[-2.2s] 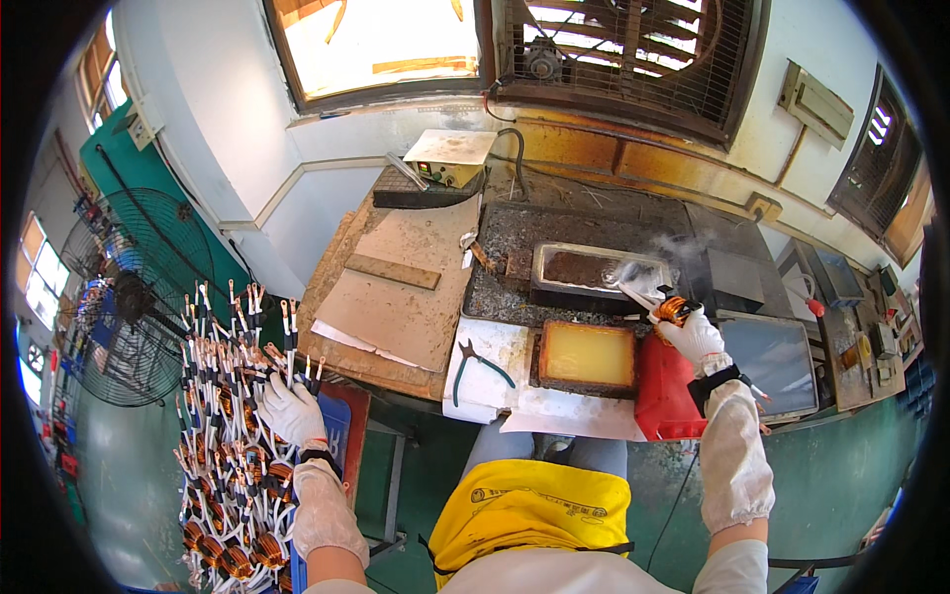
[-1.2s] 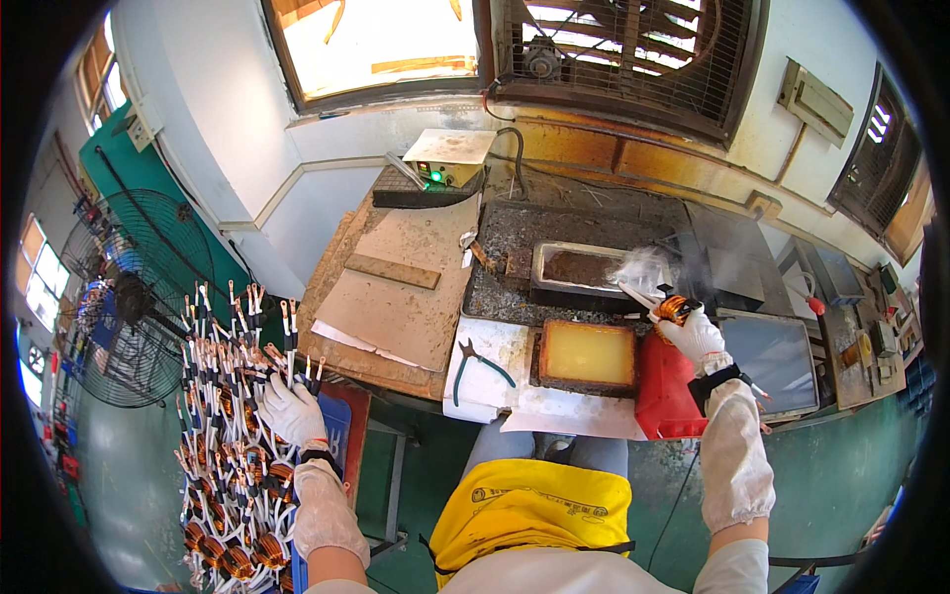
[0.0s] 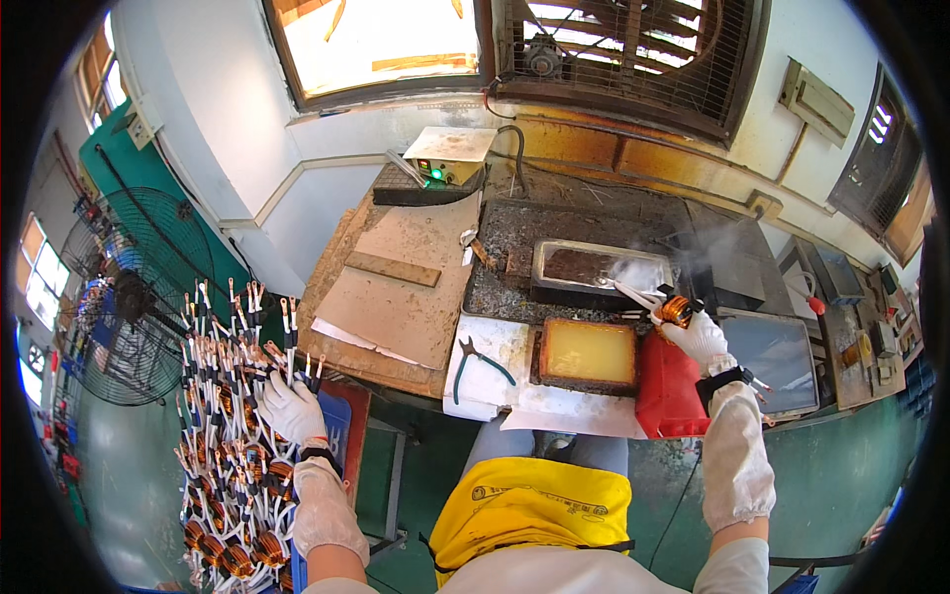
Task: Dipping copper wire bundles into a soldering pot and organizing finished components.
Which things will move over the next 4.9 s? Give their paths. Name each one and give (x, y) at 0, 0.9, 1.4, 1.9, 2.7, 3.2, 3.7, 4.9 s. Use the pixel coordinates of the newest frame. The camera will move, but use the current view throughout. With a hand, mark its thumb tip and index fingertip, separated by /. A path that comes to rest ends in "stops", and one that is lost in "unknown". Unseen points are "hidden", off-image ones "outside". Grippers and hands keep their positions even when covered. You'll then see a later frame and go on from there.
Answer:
right hand: (663, 325)/(676, 312) (673, 338)/(683, 323) (676, 336)/(685, 317) stops

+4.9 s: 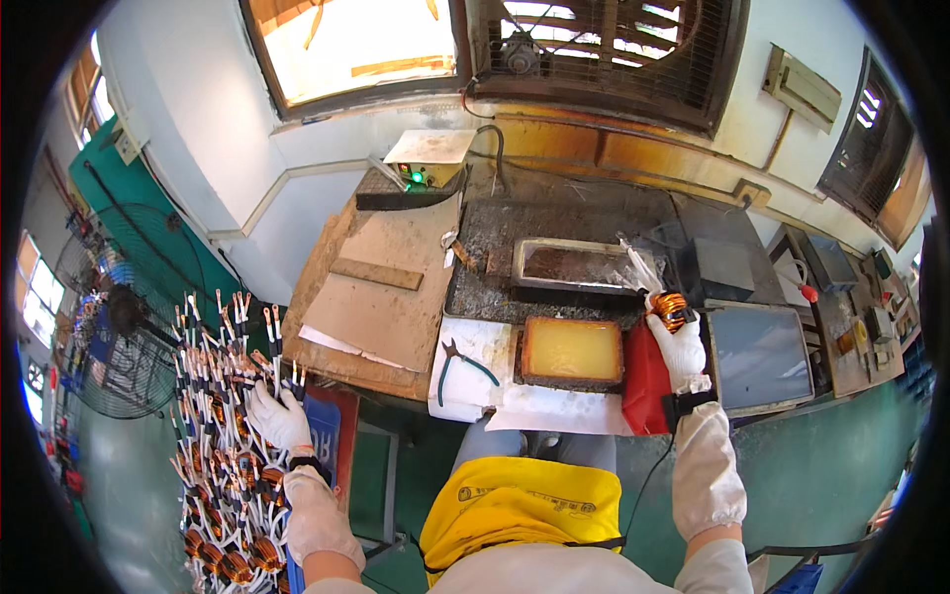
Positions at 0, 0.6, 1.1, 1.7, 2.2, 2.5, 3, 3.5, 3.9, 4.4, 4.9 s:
copper wire coil with white leads: (671, 310) (666, 312) (674, 298) (595, 280) (401, 293) (382, 321) (408, 328) (407, 338) (386, 359) (388, 356) (381, 324)
left hand: (278, 393)/(254, 385) (585, 392)/(595, 380) (640, 326)/(654, 328) (574, 276)/(596, 274) (406, 302)/(396, 306) (396, 324)/(370, 326) (423, 339)/(387, 326) (425, 351)/(387, 336) (409, 358)/(377, 354) (409, 354)/(377, 349) (398, 329)/(368, 329)
right hand: (649, 318)/(675, 310) (646, 322)/(671, 311) (657, 312)/(684, 301) (600, 314)/(615, 292) (650, 353)/(651, 340) (661, 353)/(655, 353) stops

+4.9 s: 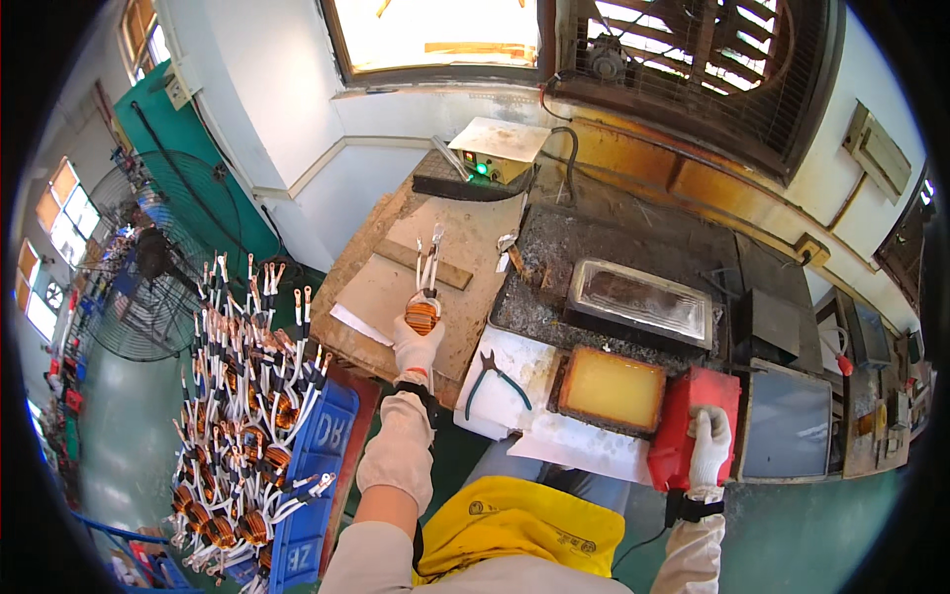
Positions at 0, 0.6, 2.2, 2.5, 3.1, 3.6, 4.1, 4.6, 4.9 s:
copper wire coil with white leads: (422, 315) (421, 330) (424, 336) (412, 341) (439, 339) stops
T-shaped metal scraper: hidden hidden (761, 366) (740, 357) (776, 338) (527, 240) (511, 234) (540, 230) (623, 241)
left hand: (438, 324)/(407, 318) (444, 336)/(410, 326) (441, 342)/(409, 326) (430, 346)/(398, 333) (461, 345)/(433, 337) (462, 347)/(432, 338) (462, 348)/(432, 339) (462, 347)/(432, 339) (459, 345)/(427, 332)
right hand: (703, 413)/(698, 412) (704, 412)/(699, 412) (773, 370)/(772, 366) (746, 360)/(755, 363) (808, 319)/(805, 320) (578, 229)/(566, 224) (555, 221)/(543, 219) (583, 217)/(572, 216) (676, 229)/(665, 224)

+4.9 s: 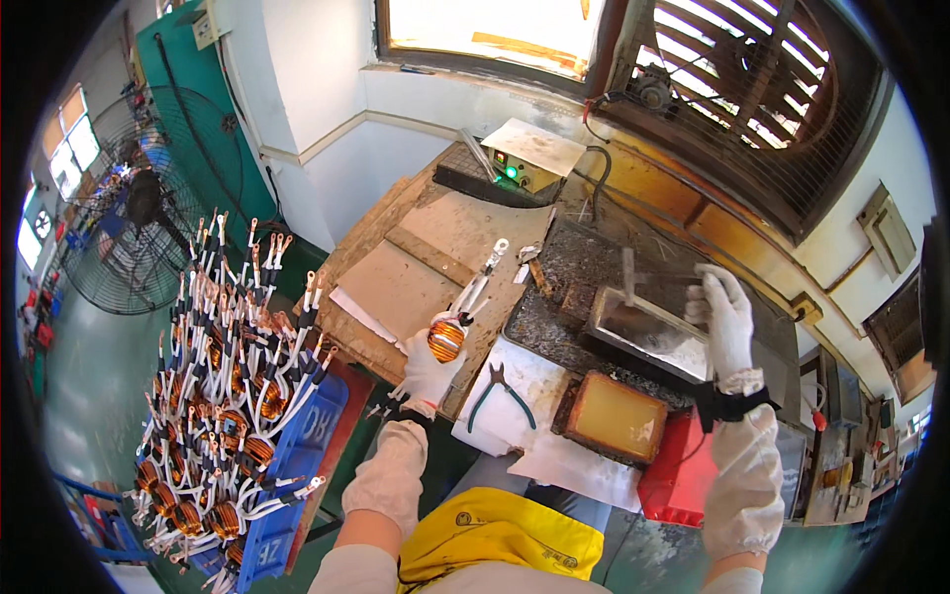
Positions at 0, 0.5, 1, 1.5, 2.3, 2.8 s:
copper wire coil with white leads: (445, 340) (491, 286) (507, 294) stops
T-shaped metal scraper: (658, 278) (761, 358) (768, 394) (747, 400) hidden hidden
left hand: (463, 351)/(431, 332) (500, 309)/(467, 278) (492, 314)/(466, 278) (406, 395)/(407, 389) (518, 461)/(523, 456) (613, 563)/(624, 556)
right hand: (711, 276)/(699, 269) (804, 373)/(799, 362) (804, 407)/(801, 396) (764, 408)/(761, 402) (775, 431)/(764, 415) (699, 436)/(705, 419)

